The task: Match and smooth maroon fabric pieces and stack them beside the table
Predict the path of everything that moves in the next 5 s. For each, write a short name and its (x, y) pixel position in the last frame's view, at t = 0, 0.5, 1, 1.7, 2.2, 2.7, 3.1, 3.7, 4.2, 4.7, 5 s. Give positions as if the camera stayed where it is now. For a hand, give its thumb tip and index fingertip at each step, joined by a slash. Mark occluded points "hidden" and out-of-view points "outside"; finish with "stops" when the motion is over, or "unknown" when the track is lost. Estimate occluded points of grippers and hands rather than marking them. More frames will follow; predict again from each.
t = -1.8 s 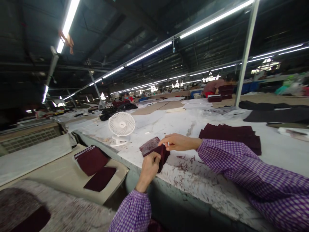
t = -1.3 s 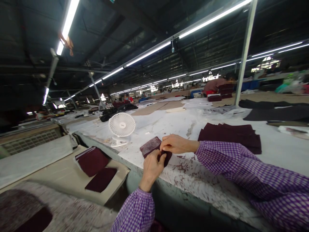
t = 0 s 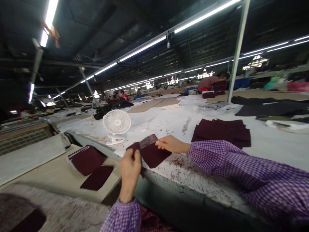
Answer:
maroon fabric piece: (136, 151) (161, 162) (164, 164) (165, 165) (165, 164) (163, 164) (163, 164) (161, 165) (161, 165) (162, 163) (162, 163)
left hand: (137, 152)/(137, 157) (153, 146)/(152, 144) (159, 148)/(162, 147) (160, 148)/(163, 149) (160, 148)/(163, 149) (153, 153)/(157, 154) (151, 154)/(154, 155) (143, 158)/(146, 160) (142, 159)/(145, 160) (146, 156)/(148, 155) (146, 156)/(148, 156)

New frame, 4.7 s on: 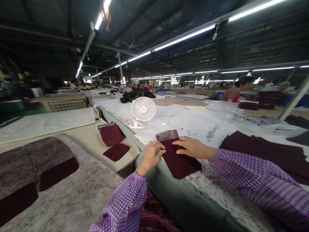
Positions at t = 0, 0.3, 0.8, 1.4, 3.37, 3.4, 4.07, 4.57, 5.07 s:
maroon fabric piece: (181, 161) (183, 161) (247, 149) (265, 152) stops
maroon fabric piece: (168, 137) (168, 137) (175, 144) (171, 141) (144, 141) (145, 143) (178, 163) stops
left hand: (165, 149)/(166, 149) (165, 148)/(166, 150) (180, 158)/(178, 156) (177, 150)/(177, 152) (138, 135)/(138, 138) (138, 134)/(138, 137) (170, 145)/(169, 142) (177, 145)/(180, 145) (179, 145)/(181, 148)
right hand: (177, 151)/(172, 144) (181, 148)/(183, 148) (247, 131)/(243, 128) (183, 144)/(179, 145) (180, 141)/(177, 142) (179, 140)/(177, 143) (182, 152)/(178, 135) (188, 147)/(184, 146) (187, 150)/(183, 150)

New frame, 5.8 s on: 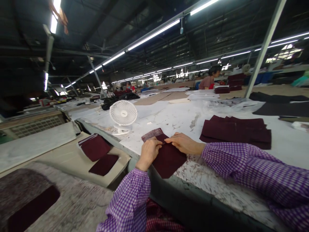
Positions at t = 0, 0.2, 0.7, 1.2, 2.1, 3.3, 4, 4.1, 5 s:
maroon fabric piece: (168, 160) (168, 160) (164, 162) (162, 163) (159, 165) (223, 126) (237, 129) stops
left hand: (161, 145)/(164, 144) (156, 148)/(160, 148) (156, 149)/(159, 151) (147, 152)/(149, 150) (144, 153)/(150, 147) (163, 156)/(162, 151) (159, 144)/(160, 147) (159, 145)/(160, 147) (162, 140)/(162, 149)
right hand: (174, 143)/(166, 145) (176, 143)/(165, 143) (172, 145)/(159, 148) (169, 146)/(155, 149) (166, 147)/(151, 152) (222, 114)/(215, 112) (217, 108)/(225, 107) (206, 107)/(209, 104) (165, 137)/(163, 138)

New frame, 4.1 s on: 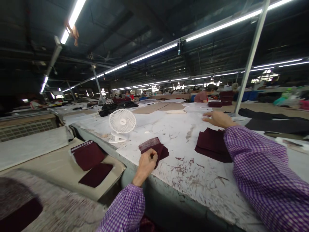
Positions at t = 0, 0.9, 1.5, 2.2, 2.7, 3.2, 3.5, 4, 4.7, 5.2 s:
maroon fabric piece: (154, 148) (155, 148) (156, 153) (133, 145) (146, 151) (164, 170) (165, 170) (168, 169) (169, 169) (165, 169)
left hand: (156, 155)/(157, 157) (159, 150)/(158, 159) (150, 145)/(151, 153) (130, 140)/(129, 141) (145, 150)/(145, 148) (160, 153)/(160, 156) (161, 149)/(163, 149) (163, 152)/(166, 152) (163, 151)/(166, 153) (154, 156)/(158, 160)
right hand: (200, 120)/(202, 118) (162, 147)/(160, 148) (160, 145)/(162, 147) (160, 152)/(157, 146) (162, 150)/(158, 147) (166, 156)/(159, 143) (167, 155)/(162, 144) (171, 152)/(168, 153) (169, 152)/(166, 153) (172, 153)/(164, 154)

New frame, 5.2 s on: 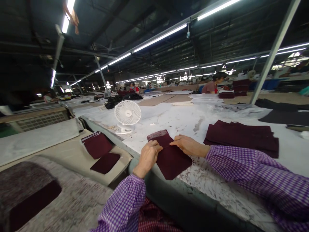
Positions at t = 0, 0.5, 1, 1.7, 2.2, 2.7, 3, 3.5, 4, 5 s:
maroon fabric piece: (173, 161) (171, 162) (171, 162) (171, 162) (185, 149) (242, 136) stops
maroon fabric piece: (160, 137) (160, 137) (160, 137) (160, 137) (160, 137) (163, 139) (163, 140) (159, 141) (123, 139) (171, 163)
left hand: (161, 147)/(164, 152) (157, 149)/(159, 150) (152, 152)/(154, 154) (152, 158)/(158, 153) (159, 152)/(158, 144) (164, 149)/(166, 151) (162, 146)/(164, 148) (152, 134)/(153, 135) (120, 134)/(119, 136) (166, 143)/(168, 142)
right hand: (179, 145)/(171, 147) (175, 147)/(162, 150) (174, 147)/(159, 150) (170, 150)/(164, 143) (180, 133)/(179, 134) (216, 116)/(212, 115) (173, 141)/(167, 139) (167, 142)/(165, 140) (168, 143)/(165, 140) (176, 149)/(170, 136)

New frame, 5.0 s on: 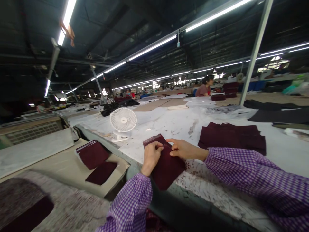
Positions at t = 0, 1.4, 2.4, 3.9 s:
maroon fabric piece: (168, 168) (169, 169) (169, 168) (214, 135)
left hand: (162, 147)/(164, 147) (164, 151)/(167, 151) (149, 159)/(151, 160) (160, 164)/(154, 158)
right hand: (171, 153)/(165, 141) (172, 150)/(167, 152) (167, 154)/(155, 157) (199, 121)/(197, 122)

